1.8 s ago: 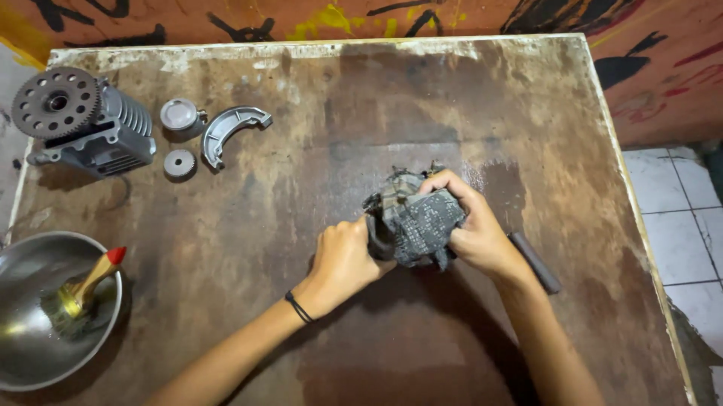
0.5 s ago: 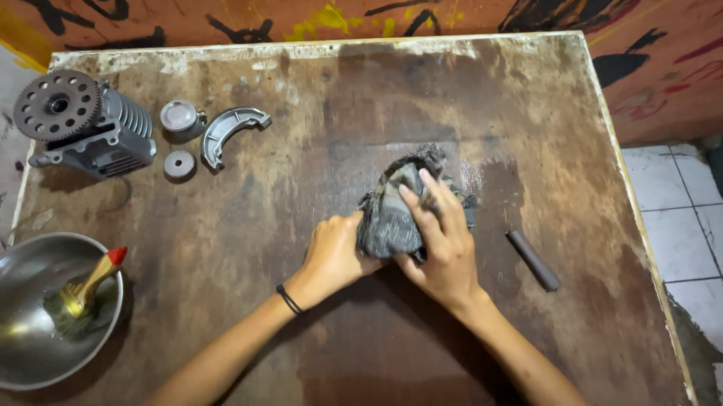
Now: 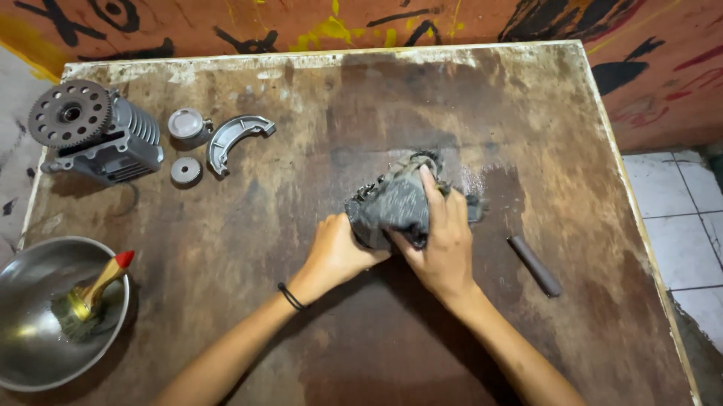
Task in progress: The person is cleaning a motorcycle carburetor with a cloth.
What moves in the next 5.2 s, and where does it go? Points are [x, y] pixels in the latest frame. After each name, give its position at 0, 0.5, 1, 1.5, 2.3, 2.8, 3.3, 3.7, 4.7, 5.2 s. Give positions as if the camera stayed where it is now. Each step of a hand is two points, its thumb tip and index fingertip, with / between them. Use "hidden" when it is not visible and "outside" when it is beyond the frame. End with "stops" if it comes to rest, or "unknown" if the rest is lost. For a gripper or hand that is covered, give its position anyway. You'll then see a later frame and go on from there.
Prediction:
silver metal carburetor: [390, 206] [391, 200] [388, 202] [393, 205] [404, 219] [395, 212] [395, 214] [406, 213] [405, 216] [394, 208]
dark grey patterned cloth: [401, 206] [403, 216] [404, 236] [416, 241] [423, 212] [416, 220] [425, 222] [428, 243] [422, 256] [418, 249]
left hand: [384, 252]/[372, 229] [385, 248]/[371, 227] [380, 251]/[371, 223] [386, 248]/[370, 225] [388, 256]/[371, 232] [390, 256]/[369, 241] [394, 255]/[373, 230] [385, 260]/[373, 225] [383, 245]/[374, 228] [377, 238]/[369, 222]
right hand: [387, 228]/[427, 171] [405, 229]/[431, 198] [418, 240]/[426, 221] [440, 245]/[433, 223] [443, 204]/[440, 188] [419, 223]/[433, 197] [413, 238]/[434, 200] [435, 272]/[420, 249] [442, 277]/[423, 256] [420, 285]/[408, 260]

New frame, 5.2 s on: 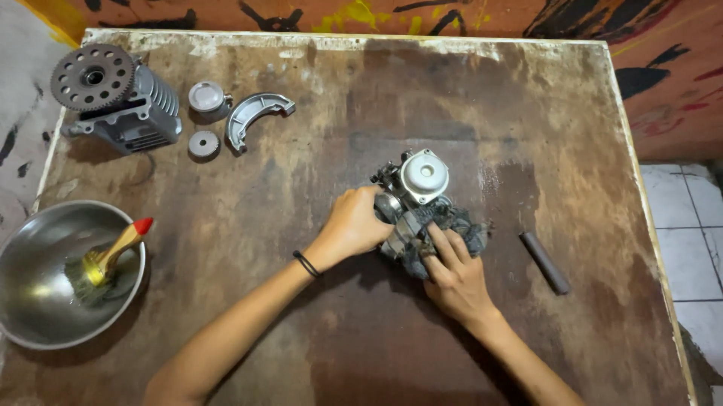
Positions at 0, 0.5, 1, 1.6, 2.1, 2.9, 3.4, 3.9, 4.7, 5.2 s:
silver metal carburetor: [411, 192] [417, 187] [405, 186] [407, 191] [423, 195] [420, 206] [426, 209] [434, 214] [429, 218] [413, 214]
dark grey patterned cloth: [432, 235] [414, 224] [413, 246] [426, 235] [436, 274] [486, 176] [449, 207] [435, 165] [440, 177] [424, 164]
left hand: [393, 220]/[385, 205] [393, 218]/[382, 195] [394, 218]/[381, 196] [392, 209]/[378, 206] [413, 240]/[411, 215] [431, 150]/[439, 163] [437, 156]/[450, 166] [410, 178]/[420, 143] [451, 181]/[468, 131] [396, 136]/[416, 114]
right hand: [431, 270]/[421, 245] [403, 266]/[401, 221] [422, 271]/[422, 238] [385, 246]/[390, 223] [437, 236]/[421, 230] [476, 203]/[477, 178] [447, 198]/[447, 207] [436, 175]/[432, 145] [446, 192]/[449, 130] [411, 255]/[455, 203]

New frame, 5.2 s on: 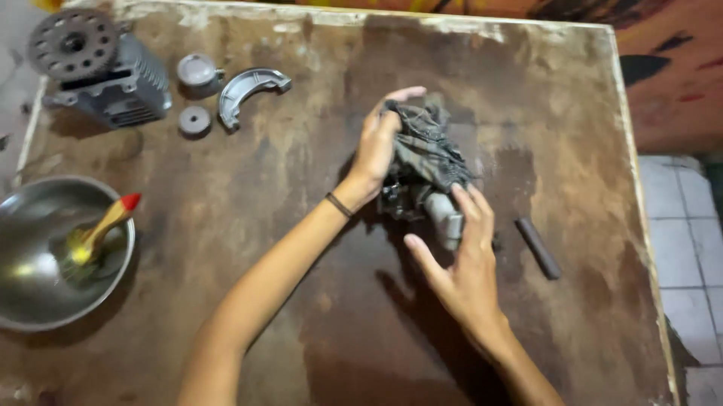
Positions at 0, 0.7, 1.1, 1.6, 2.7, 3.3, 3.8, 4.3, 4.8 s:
silver metal carburetor: [415, 197] [414, 188] [414, 192] [405, 201] [421, 211] [426, 208] [427, 208] [436, 213] [423, 195]
dark grey patterned cloth: [427, 147] [436, 35] [406, 137] [418, 130] [367, 185] [366, 203] [394, 262] [403, 225] [419, 141]
left hand: [400, 117]/[422, 94] outside [417, 139]/[445, 114] [440, 146]/[441, 146] [388, 200]/[387, 200] [386, 234]/[390, 185] [400, 248]/[392, 228] [423, 250]/[432, 241] [432, 162]/[418, 143]
right hand: [413, 239]/[460, 187] [427, 227]/[457, 195] [424, 232]/[452, 205] [421, 245]/[450, 220] [470, 223]/[467, 226] [472, 228]/[451, 231] [469, 230]/[449, 230] [470, 240]/[457, 242] [419, 256]/[478, 191]

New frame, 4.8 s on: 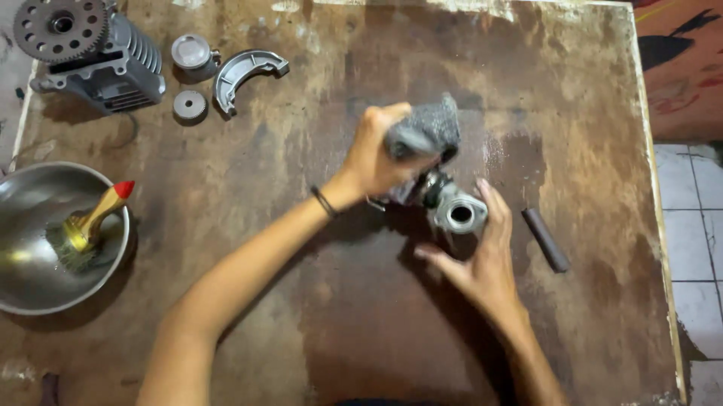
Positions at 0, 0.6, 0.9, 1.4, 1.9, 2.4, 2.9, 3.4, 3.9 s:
silver metal carburetor: [427, 189] [419, 157] [439, 152] [441, 157] [436, 172] [436, 188] [430, 198] [407, 207] [435, 204]
dark grey patterned cloth: [424, 133] [345, 102] [404, 171] [403, 116] [384, 132] [407, 211] [399, 199] [206, 83] [365, 188]
left hand: [437, 155]/[422, 135] [354, 112]/[353, 97] [420, 208]/[391, 133] [403, 132]/[409, 116] [398, 144]/[398, 132] [426, 210]/[422, 127] [412, 183]/[416, 164] [296, 113]/[304, 96] [388, 238]/[420, 206]
right hand: [421, 251]/[484, 185] [451, 159]/[474, 148] [491, 147]/[501, 139] [489, 158]/[499, 152] [491, 172]/[494, 168] [449, 189]/[472, 178] [440, 201]/[461, 184] [433, 217]/[455, 193] [437, 216]/[452, 186]

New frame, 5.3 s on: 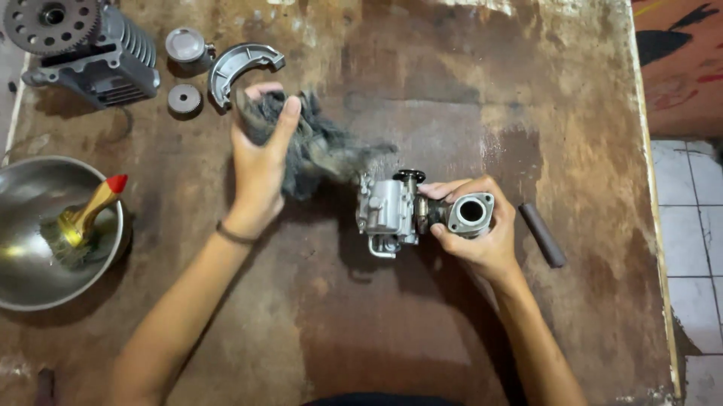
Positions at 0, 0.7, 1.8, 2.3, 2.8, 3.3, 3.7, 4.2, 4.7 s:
silver metal carburetor: [401, 212] hidden [403, 219] [403, 216] [363, 233] [405, 237] [429, 224] [414, 227] [425, 228]
dark grey patterned cloth: [307, 141] [413, 207] [352, 207] [345, 212] [321, 273] [387, 271] [384, 229] [370, 235] [412, 198]
left hand: [293, 108]/[280, 94] [430, 272]/[450, 222] [396, 265]/[399, 218] [397, 244]/[389, 212] [365, 280]/[347, 266] [384, 287]/[387, 259] [408, 192]/[418, 175] [418, 205]/[408, 182] [392, 188]/[399, 178]
right hand: [433, 226]/[454, 202] [425, 246]/[437, 210] [386, 229]/[410, 190] [373, 236]/[417, 160] [353, 250]/[369, 221] [398, 255]/[386, 225] [434, 214]/[436, 160] [390, 256]/[424, 204] [405, 257]/[433, 204]

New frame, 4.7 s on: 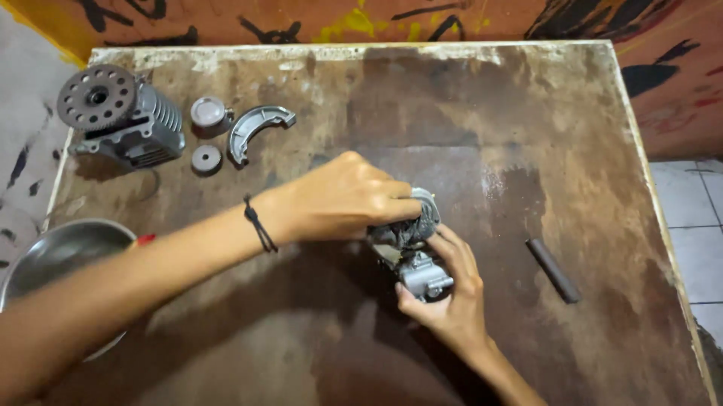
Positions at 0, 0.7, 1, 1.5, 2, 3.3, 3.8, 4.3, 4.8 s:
silver metal carburetor: [419, 257] [413, 239] [429, 238] [417, 234] [415, 254] [409, 257] [415, 248] [413, 257] [400, 253]
dark grey patterned cloth: [404, 229] [412, 278] [419, 277] [446, 278] [502, 224] [450, 225] [448, 256] [482, 256] [440, 293]
left hand: [385, 220]/[390, 210] [392, 293]/[399, 266] [428, 286]/[432, 175] [403, 244]/[434, 209] [441, 235]/[457, 207] [431, 244]/[458, 214] [453, 242]/[460, 227] [447, 254]/[476, 240] [451, 243]/[474, 227]
right hand: [402, 287]/[426, 233] [399, 279]/[450, 228] [403, 273]/[430, 252] [439, 284]/[464, 248] [466, 244]/[481, 187] [472, 270]/[456, 220] [449, 265]/[445, 236] [517, 245]/[489, 218] [470, 257]/[455, 240]

